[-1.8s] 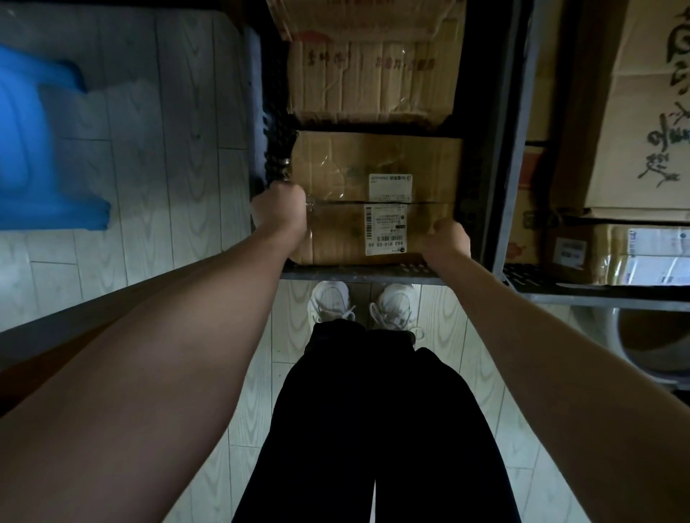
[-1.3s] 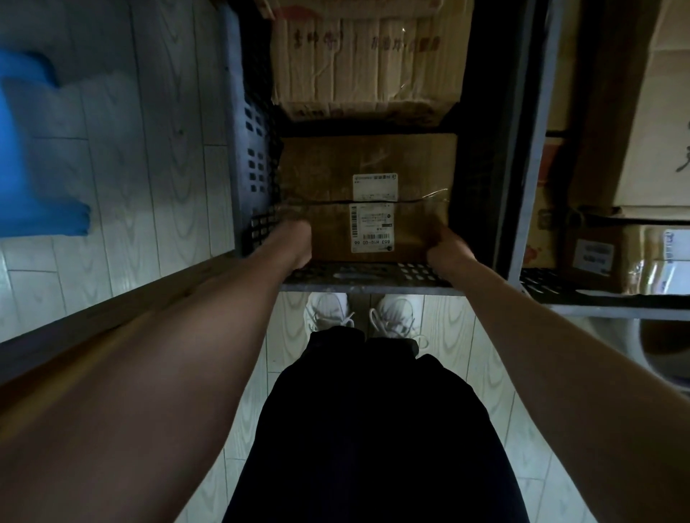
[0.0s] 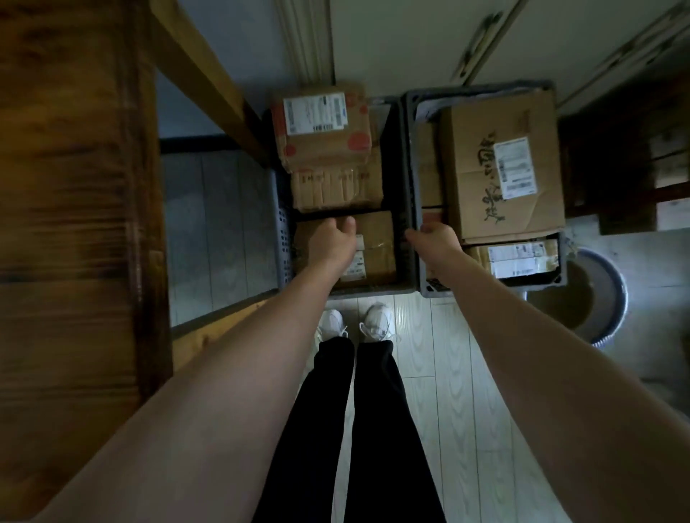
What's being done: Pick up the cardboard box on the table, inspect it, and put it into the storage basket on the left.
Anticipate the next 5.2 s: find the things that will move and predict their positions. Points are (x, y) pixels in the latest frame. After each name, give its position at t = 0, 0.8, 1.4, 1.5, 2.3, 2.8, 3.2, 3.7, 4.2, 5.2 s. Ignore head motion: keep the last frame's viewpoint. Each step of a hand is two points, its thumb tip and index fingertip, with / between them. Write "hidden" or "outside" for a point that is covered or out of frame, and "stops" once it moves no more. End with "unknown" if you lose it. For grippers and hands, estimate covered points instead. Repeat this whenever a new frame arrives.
right hand: (409, 231)/(410, 228) outside unknown

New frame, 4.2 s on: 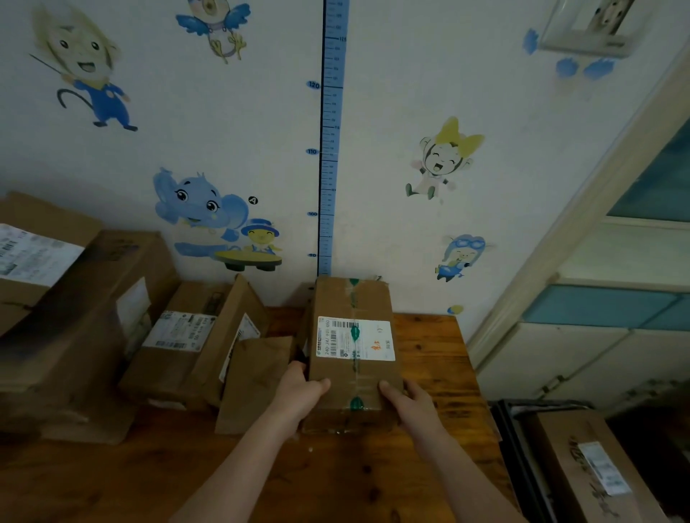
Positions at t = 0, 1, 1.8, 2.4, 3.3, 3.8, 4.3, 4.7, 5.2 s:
cardboard box with green leaf tape: (354, 352) (371, 321) (376, 343) (360, 368) (361, 338) (376, 300) (373, 296) (369, 295) (369, 319)
left hand: (329, 382)/(316, 368) (352, 367)/(312, 340) (346, 357)/(313, 338) (348, 348)/(295, 298) (344, 350)/(289, 284) (359, 337)/(327, 277) (342, 314)/(299, 290) (327, 305)/(310, 300) (321, 311)/(283, 295)
right hand: (377, 384)/(388, 375) (383, 378)/(400, 359) (396, 350)/(412, 330) (382, 349)/(405, 322) (400, 335)/(420, 299) (401, 324)/(422, 296) (409, 308)/(437, 280) (402, 307)/(427, 282) (391, 320)/(423, 290)

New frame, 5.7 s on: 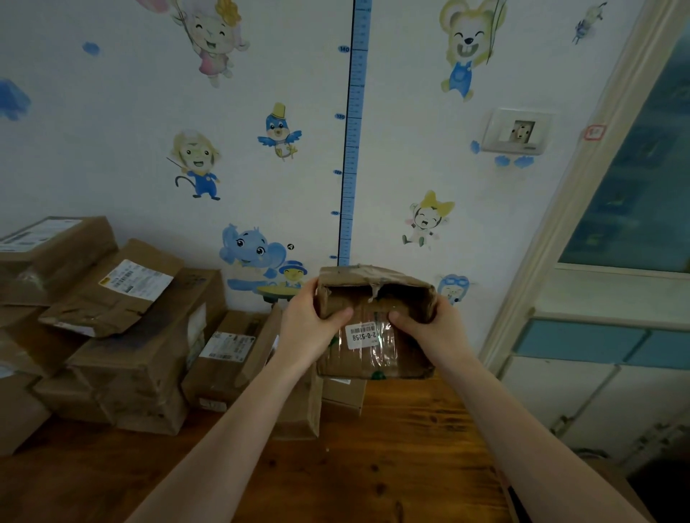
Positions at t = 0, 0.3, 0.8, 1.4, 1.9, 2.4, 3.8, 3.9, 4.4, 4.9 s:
cardboard box with green leaf tape: (375, 322) (368, 317) (369, 294) (363, 279) (363, 278) (369, 283) (370, 307) (373, 310) (376, 317) (372, 299)
left hand: (353, 302)/(338, 275) (340, 290)/(326, 284) (355, 312)/(330, 279) (360, 303)/(326, 280) (352, 296)/(327, 271) (355, 293)/(325, 268) (358, 272)/(331, 251) (356, 274)/(335, 255) (358, 281)/(328, 259) (369, 291)/(333, 245)
right hand: (385, 312)/(405, 295) (401, 294)/(409, 304) (377, 321)/(396, 308) (376, 311)/(406, 288) (375, 305)/(400, 290) (381, 291)/(399, 280) (387, 297)/(402, 272) (389, 293)/(404, 269) (391, 291)/(418, 267) (405, 277)/(413, 275)

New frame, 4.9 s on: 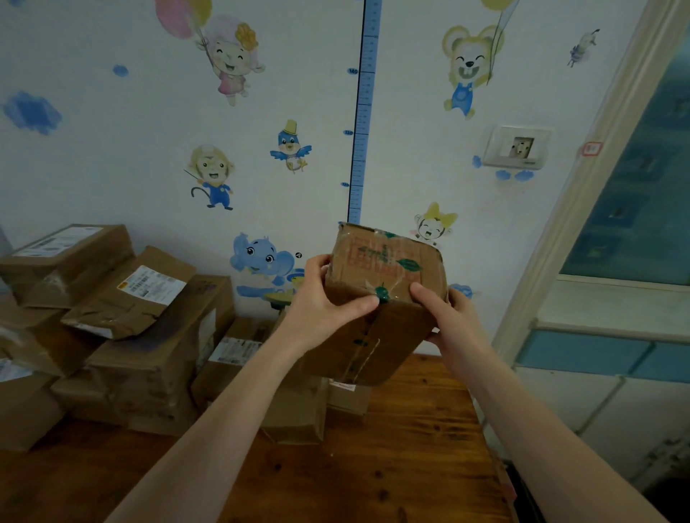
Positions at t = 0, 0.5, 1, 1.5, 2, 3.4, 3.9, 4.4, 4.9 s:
cardboard box with green leaf tape: (377, 304) (376, 301) (366, 294) (373, 316) (375, 333) (373, 287) (381, 295) (381, 314) (368, 313)
left hand: (375, 295)/(342, 253) (352, 286)/(342, 264) (341, 280)/(311, 266) (366, 317)/(325, 260) (362, 304)/(340, 267) (367, 294)/(348, 280) (374, 296)/(344, 271) (372, 293)/(340, 265) (369, 294)/(348, 273)
right hand: (409, 284)/(417, 282) (405, 293)/(414, 285) (403, 304)/(412, 305) (383, 313)/(401, 315) (386, 307)/(386, 314) (382, 305)/(393, 306) (379, 305)/(390, 294) (388, 299)/(395, 287) (412, 267)/(397, 279)

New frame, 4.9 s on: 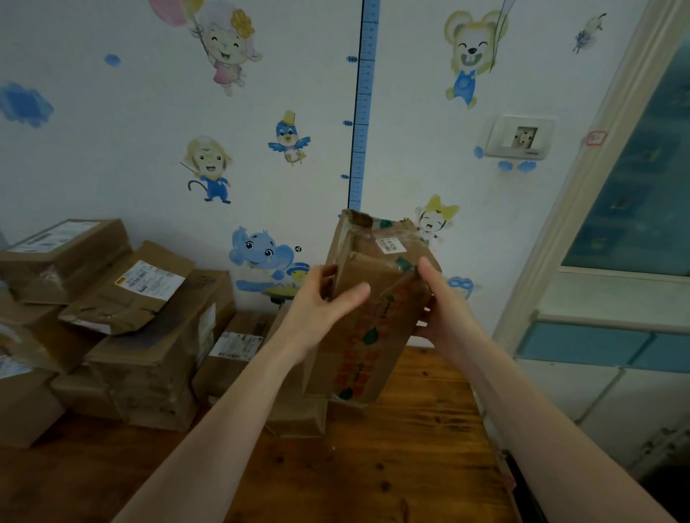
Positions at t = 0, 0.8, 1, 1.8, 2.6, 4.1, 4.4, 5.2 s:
cardboard box with green leaf tape: (370, 307) (377, 301) (368, 323) (359, 302) (420, 349) (634, 456) (638, 465) outside
left hand: (372, 289)/(350, 267) (338, 245)/(348, 259) (340, 266)/(340, 277) (311, 291)/(311, 275) (394, 347)/(387, 355) (623, 456)/(600, 463) (638, 471)/(613, 474) outside
right hand: (415, 260)/(400, 272) (393, 318)/(401, 277) (416, 277)/(396, 300) (388, 295)/(394, 311) (468, 362)/(469, 347) (689, 475)/(674, 462) (682, 476)/(672, 467) outside

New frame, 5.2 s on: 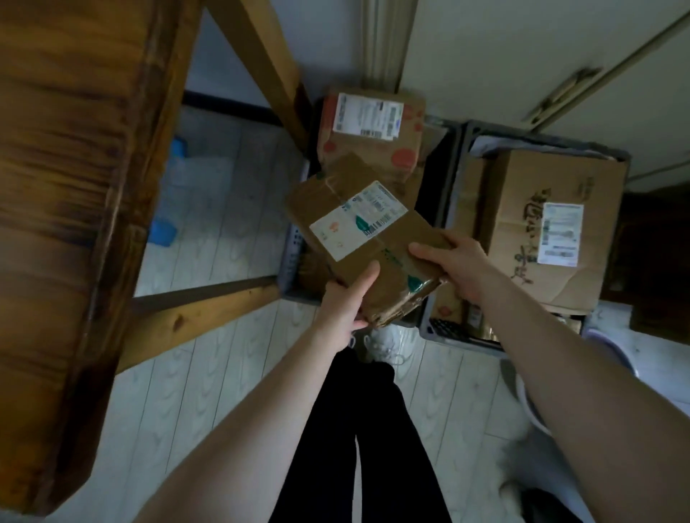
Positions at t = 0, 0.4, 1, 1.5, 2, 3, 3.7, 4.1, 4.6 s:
cardboard box with green leaf tape: (369, 237) (353, 228) (369, 206) (372, 202) (364, 202) (359, 213) (353, 260) stops
left hand: (385, 260)/(358, 272) (372, 249)/(358, 260) (328, 207)/(313, 221) (319, 197)/(308, 185) (317, 190)/(314, 188) (321, 189)/(310, 183) (315, 236)/(308, 230) (321, 228)/(313, 220) (316, 232)/(304, 226)
right hand: (405, 245)/(418, 232) (382, 220)/(403, 209) (400, 220)/(413, 223) (403, 216)/(413, 219) (400, 213)/(406, 216) (408, 195)/(410, 200) (396, 254)/(401, 252) (409, 251)/(412, 247) (403, 253)/(408, 252)

